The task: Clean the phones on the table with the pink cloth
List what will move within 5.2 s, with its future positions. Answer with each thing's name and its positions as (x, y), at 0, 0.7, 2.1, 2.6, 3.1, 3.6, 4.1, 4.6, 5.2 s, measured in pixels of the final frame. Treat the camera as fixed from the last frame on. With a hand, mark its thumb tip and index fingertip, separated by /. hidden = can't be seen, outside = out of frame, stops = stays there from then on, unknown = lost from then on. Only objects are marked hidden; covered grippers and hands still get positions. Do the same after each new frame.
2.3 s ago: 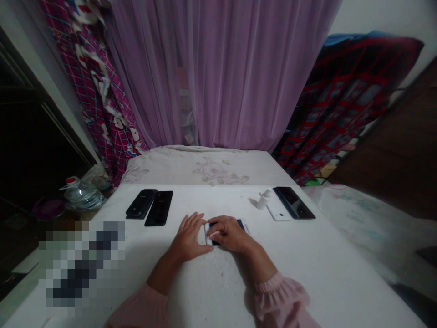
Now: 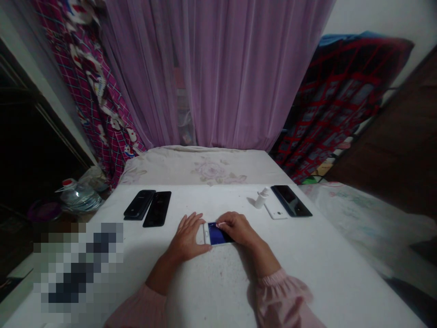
small pink cloth: (218, 225) (224, 228) (228, 220) (236, 234) (233, 223) (236, 222) (240, 234) (237, 233) (234, 236)
right hand: (220, 226)/(216, 226) (224, 229)/(220, 230) (229, 221)/(225, 222) (236, 231)/(233, 233) (236, 223)/(232, 224) (238, 223)/(234, 224) (240, 233)/(236, 235) (236, 232)/(233, 231) (233, 234)/(229, 236)

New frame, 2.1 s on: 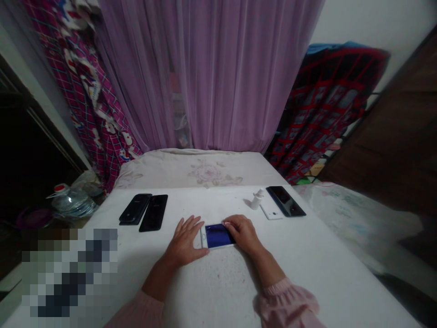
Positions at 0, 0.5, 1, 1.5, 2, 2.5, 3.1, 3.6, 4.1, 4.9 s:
small pink cloth: (225, 222) (233, 236) (230, 225) (232, 224) (237, 236) (233, 234) (231, 238) (222, 233) (216, 228) (209, 232)
right hand: (225, 223)/(222, 225) (233, 233)/(229, 235) (232, 225)/(228, 226) (234, 225)/(230, 226) (236, 235)/(232, 237) (233, 234)/(230, 233) (229, 236)/(226, 238) (222, 233)/(219, 235) (217, 227)/(213, 229) (210, 232)/(206, 234)

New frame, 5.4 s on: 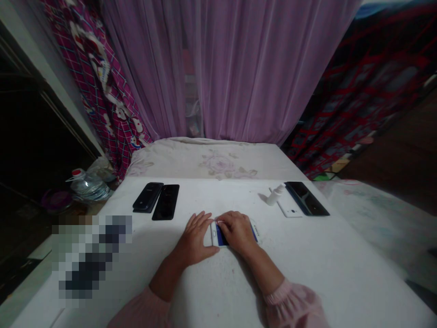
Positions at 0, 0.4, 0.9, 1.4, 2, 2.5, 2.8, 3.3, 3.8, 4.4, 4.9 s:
small pink cloth: (218, 221) (216, 230) (211, 224) (213, 223) (217, 239) (217, 227) (223, 239) (225, 225) (230, 224) (238, 228) (249, 236)
right hand: (220, 222)/(215, 222) (218, 233)/(212, 233) (214, 224)/(209, 224) (215, 224)/(210, 224) (217, 239)/(212, 239) (218, 228)/(212, 228) (224, 239)/(219, 239) (226, 227)/(222, 226) (232, 224)/(227, 224) (239, 228)/(235, 229) (248, 233)/(245, 234)

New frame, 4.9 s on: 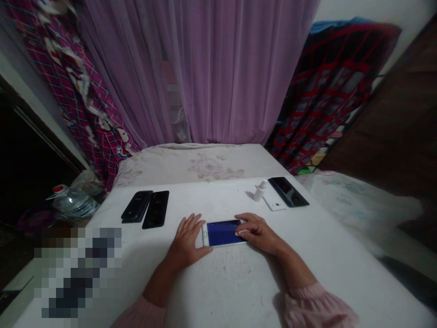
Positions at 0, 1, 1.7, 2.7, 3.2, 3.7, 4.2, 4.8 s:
small pink cloth: (238, 233) (242, 227) (245, 230) (237, 218) (241, 230) (235, 229) (229, 220) (223, 220)
right hand: (237, 230)/(234, 232) (241, 225)/(239, 226) (245, 228)/(242, 230) (237, 217)/(236, 219) (241, 228)/(238, 230) (236, 227)/(232, 230) (229, 220)/(226, 221) (224, 220)/(220, 222)

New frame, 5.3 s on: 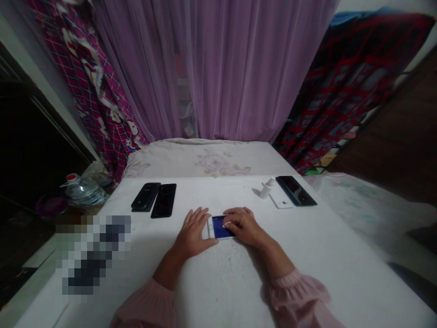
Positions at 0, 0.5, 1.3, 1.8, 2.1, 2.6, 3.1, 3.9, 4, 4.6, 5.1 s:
white phone with blue screen: (229, 226) (229, 227) (230, 226) (226, 222) (213, 209) (225, 211) (229, 220) stops
small pink cloth: (226, 225) (222, 228) (214, 227) (220, 218) (223, 213) (229, 205) (229, 215) (226, 202) (228, 210) (226, 200) (226, 208)
right hand: (226, 224)/(222, 226) (221, 226)/(217, 227) (214, 225)/(209, 226) (234, 206)/(230, 205) (238, 208)/(235, 207) (230, 205)/(228, 204) (231, 213)/(228, 214) (227, 202)/(223, 203) (229, 208)/(225, 210) (225, 199)/(222, 200) (225, 207)/(223, 208)

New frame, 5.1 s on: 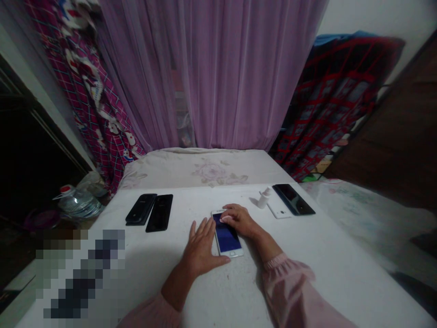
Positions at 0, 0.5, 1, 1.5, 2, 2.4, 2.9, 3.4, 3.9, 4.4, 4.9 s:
small pink cloth: (223, 220) (222, 222) (215, 211) (220, 223) (214, 213) (218, 220) (214, 213) (216, 215) (223, 225) (220, 209) (226, 221)
right hand: (223, 219)/(221, 219) (222, 219)/(219, 221) (215, 210)/(213, 212) (217, 222)/(216, 223) (214, 212)/(212, 213) (216, 220)/(213, 220) (214, 213)/(212, 213) (215, 214)/(213, 215) (221, 223)/(219, 224) (220, 210)/(217, 210) (226, 220)/(224, 221)

